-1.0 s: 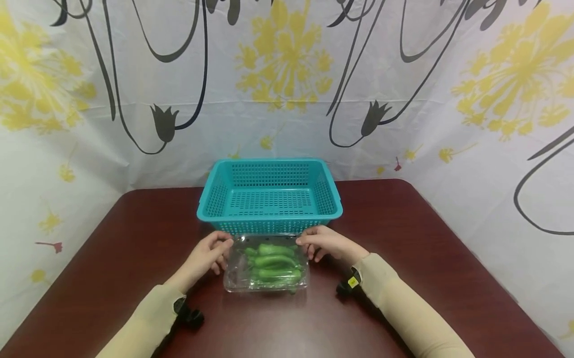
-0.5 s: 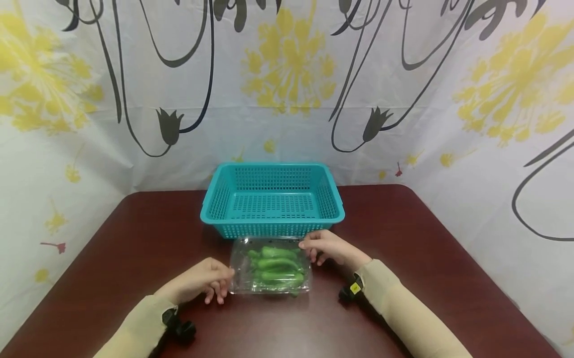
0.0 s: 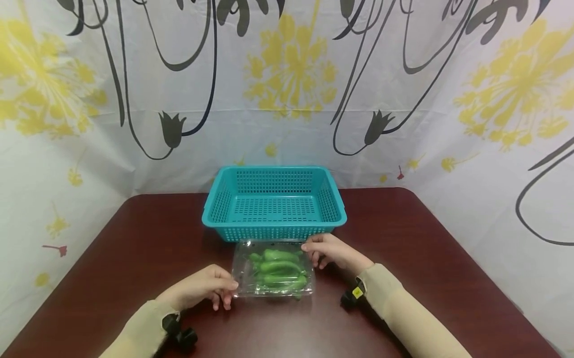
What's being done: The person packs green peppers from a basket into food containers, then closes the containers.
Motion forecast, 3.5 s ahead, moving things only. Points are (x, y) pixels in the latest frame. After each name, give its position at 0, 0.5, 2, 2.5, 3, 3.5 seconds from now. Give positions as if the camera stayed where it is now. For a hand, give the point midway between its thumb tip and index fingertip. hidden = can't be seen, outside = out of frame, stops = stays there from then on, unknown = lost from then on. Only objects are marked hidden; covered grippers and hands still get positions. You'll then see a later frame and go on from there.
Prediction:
right hand: (307, 251) (308, 251) (319, 281) (318, 293) (316, 296) (320, 301)

